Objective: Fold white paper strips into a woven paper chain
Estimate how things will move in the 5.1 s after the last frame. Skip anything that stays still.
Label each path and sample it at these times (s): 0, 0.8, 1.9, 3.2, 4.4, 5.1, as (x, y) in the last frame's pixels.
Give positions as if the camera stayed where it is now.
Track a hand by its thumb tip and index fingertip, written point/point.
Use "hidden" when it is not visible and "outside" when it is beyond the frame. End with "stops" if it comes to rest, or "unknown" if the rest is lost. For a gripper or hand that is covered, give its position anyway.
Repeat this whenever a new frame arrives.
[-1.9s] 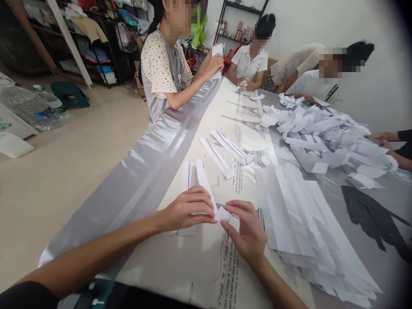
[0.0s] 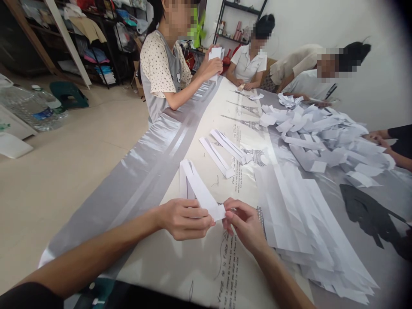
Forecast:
folded white paper strip: (201, 191) (199, 186) (208, 183) stops
left hand: (210, 224)/(198, 227) (210, 219)/(203, 223) (209, 211)/(216, 213) (211, 210)/(209, 216) (211, 212)/(215, 217) (208, 209)/(212, 213)

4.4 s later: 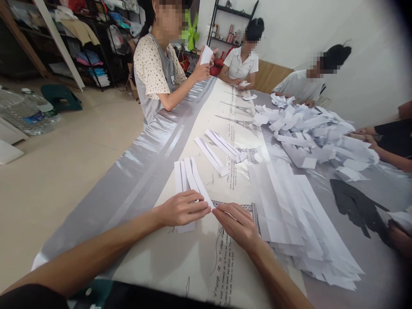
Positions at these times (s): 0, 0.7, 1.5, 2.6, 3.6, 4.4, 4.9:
folded white paper strip: (198, 183) (200, 182) (201, 184) (197, 190) (197, 189) (204, 186) (210, 183)
left hand: (206, 210)/(209, 214) (203, 206)/(206, 210) (195, 186)/(196, 183) (195, 188)/(196, 172) (194, 185)/(197, 172) (204, 215)/(202, 219) (196, 204)/(196, 206)
right hand: (219, 211)/(213, 216) (219, 209)/(215, 215) (213, 214)/(210, 218) (206, 232)/(195, 229) (206, 221)/(198, 226) (216, 217)/(209, 220) (223, 209)/(218, 211)

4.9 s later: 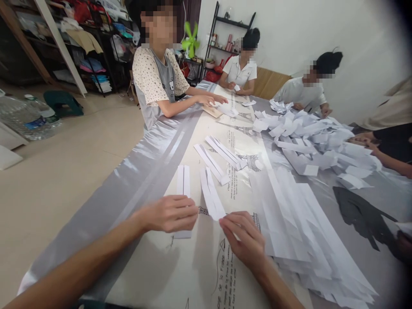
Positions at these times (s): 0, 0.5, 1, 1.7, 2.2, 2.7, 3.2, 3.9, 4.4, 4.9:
folded white paper strip: (211, 194) (208, 199) (202, 198) (200, 197) (199, 196) (204, 196) (202, 197) (201, 199) (211, 198) (207, 204)
left hand: (196, 217)/(196, 219) (200, 228)/(198, 233) (203, 232)/(204, 234) (204, 230)/(202, 234) (203, 227)/(203, 231) (200, 221)/(200, 225) (198, 214)/(202, 217) (190, 196)/(198, 199) (188, 190)/(192, 188) (183, 187)/(186, 193)
right hand: (225, 222)/(220, 226) (217, 230)/(213, 234) (218, 230)/(214, 235) (219, 230)/(213, 235) (221, 228)/(215, 233) (226, 223)/(220, 229) (227, 223)/(220, 230) (229, 221)/(222, 225) (239, 212)/(235, 213) (235, 217)/(229, 216)

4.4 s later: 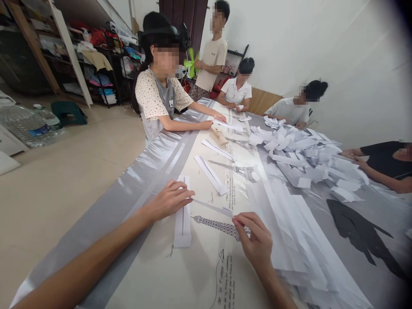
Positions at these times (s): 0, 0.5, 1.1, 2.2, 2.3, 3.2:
folded white paper strip: (211, 207) (207, 213) (205, 197) (201, 205) (201, 205) (200, 202)
folded white paper strip: (210, 174) (210, 174) (210, 174) (209, 162) stops
folded white paper strip: (218, 150) (218, 150) (218, 150) (216, 151) (216, 151) (209, 155)
left hand: (190, 198)/(193, 197) (185, 196)/(187, 201) (177, 181)/(177, 184) (176, 188)/(176, 189) (176, 189)/(177, 189) (176, 184)/(176, 184)
right hand: (238, 221)/(234, 221) (233, 225)/(228, 224) (240, 213)/(241, 222) (225, 173)/(226, 169) unknown

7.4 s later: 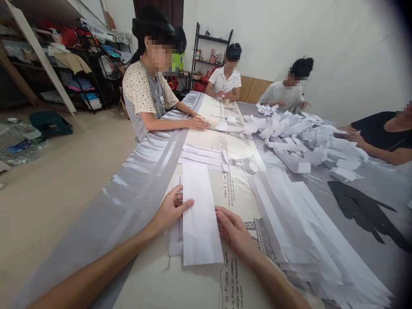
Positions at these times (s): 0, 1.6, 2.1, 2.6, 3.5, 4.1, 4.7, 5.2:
wide white paper sheet: (200, 214) (207, 228) (208, 230) (211, 226) (208, 227) (203, 224) (211, 228) (210, 230)
right hand: (215, 214)/(207, 211) (216, 230)/(219, 228) (216, 232)/(218, 232) (221, 227)/(218, 218) (215, 227)/(209, 206) (206, 226)/(207, 203) (214, 227)/(208, 203) (206, 241)/(204, 207)

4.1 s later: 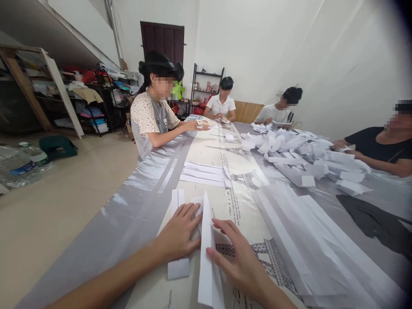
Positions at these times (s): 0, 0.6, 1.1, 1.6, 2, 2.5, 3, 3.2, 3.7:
wide white paper sheet: (208, 246) (217, 251) (216, 254) (222, 239) (205, 241) (206, 244) (207, 250) (202, 223) (229, 256)
left hand: (203, 235)/(211, 213) (206, 235)/(208, 214) (197, 223)/(198, 207) (197, 217)/(196, 207) (195, 212)/(187, 227) (197, 221)/(191, 230) (203, 238)/(198, 239) (199, 222)/(193, 230) (200, 221)/(204, 214)
right hand: (211, 248)/(211, 221) (221, 250)/(212, 221) (212, 267)/(208, 225) (227, 228)/(224, 214) (219, 240)/(214, 222) (222, 236)/(214, 232) (225, 239)/(220, 240) (226, 241)/(216, 237) (243, 229)/(237, 234)

